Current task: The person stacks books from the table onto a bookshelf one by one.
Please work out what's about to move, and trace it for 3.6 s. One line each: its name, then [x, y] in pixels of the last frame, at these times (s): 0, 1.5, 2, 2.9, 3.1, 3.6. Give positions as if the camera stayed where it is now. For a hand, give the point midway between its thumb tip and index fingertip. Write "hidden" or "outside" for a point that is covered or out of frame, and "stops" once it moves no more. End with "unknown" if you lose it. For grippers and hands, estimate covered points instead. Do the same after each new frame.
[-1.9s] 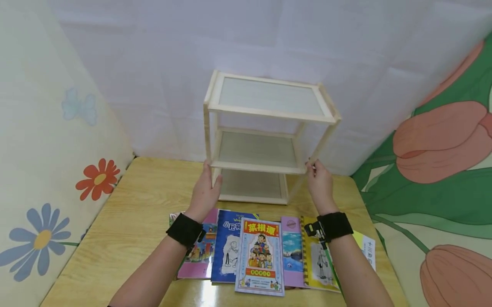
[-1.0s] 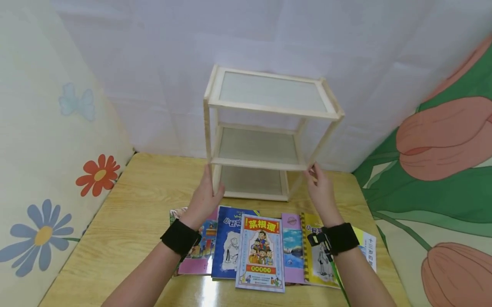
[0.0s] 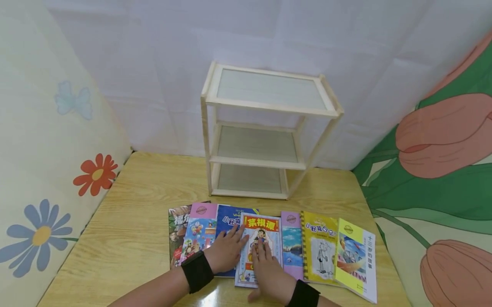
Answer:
light blue book with red title banner: [259, 247] [259, 240] [270, 232] [268, 199] [278, 178] [289, 124]
left hand: [239, 248] [232, 232] [233, 225] [236, 205] [243, 189] [254, 139]
right hand: [241, 274] [263, 250] [290, 238] [293, 208] [304, 193] [317, 142]

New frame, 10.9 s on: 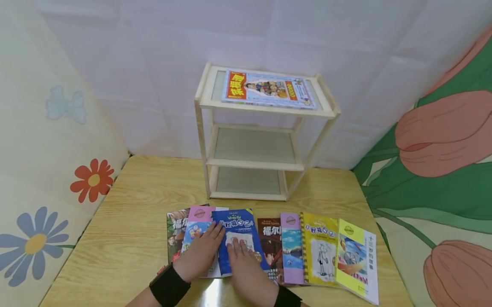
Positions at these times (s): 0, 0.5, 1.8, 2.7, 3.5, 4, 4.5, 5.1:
dark blue Wimpy Kid book: [241, 240] [246, 242] [249, 233] [249, 226] [260, 186] [262, 162] stops
left hand: [213, 241] [212, 239] [225, 236] [232, 232] [239, 194] [242, 170] [240, 167] [241, 175]
right hand: [224, 260] [236, 257] [263, 244] [268, 232] [279, 194] [279, 171] [273, 169] [264, 176]

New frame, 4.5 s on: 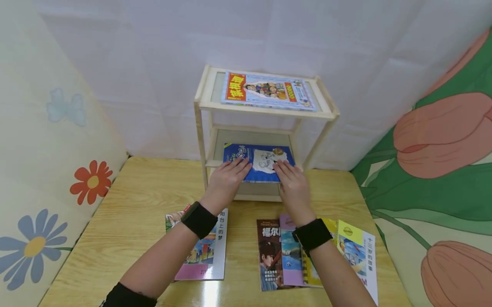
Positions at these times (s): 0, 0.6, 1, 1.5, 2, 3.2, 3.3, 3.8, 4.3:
dark blue Wimpy Kid book: [259, 162] [258, 162] [258, 161] [258, 158] [257, 152] [257, 146] stops
left hand: [239, 168] [240, 176] [241, 175] [241, 172] [240, 166] [240, 158] unknown
right hand: [273, 170] [263, 178] [265, 176] [264, 172] [263, 165] [263, 158] [263, 158] unknown

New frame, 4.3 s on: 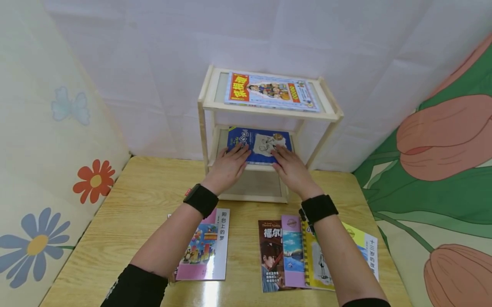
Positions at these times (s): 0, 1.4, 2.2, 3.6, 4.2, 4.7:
pink book with colorful balloon illustration: [205, 244] [205, 244] [205, 244] [205, 242] [210, 242] [218, 238]
left hand: [243, 157] [240, 158] [220, 200] [198, 218] stops

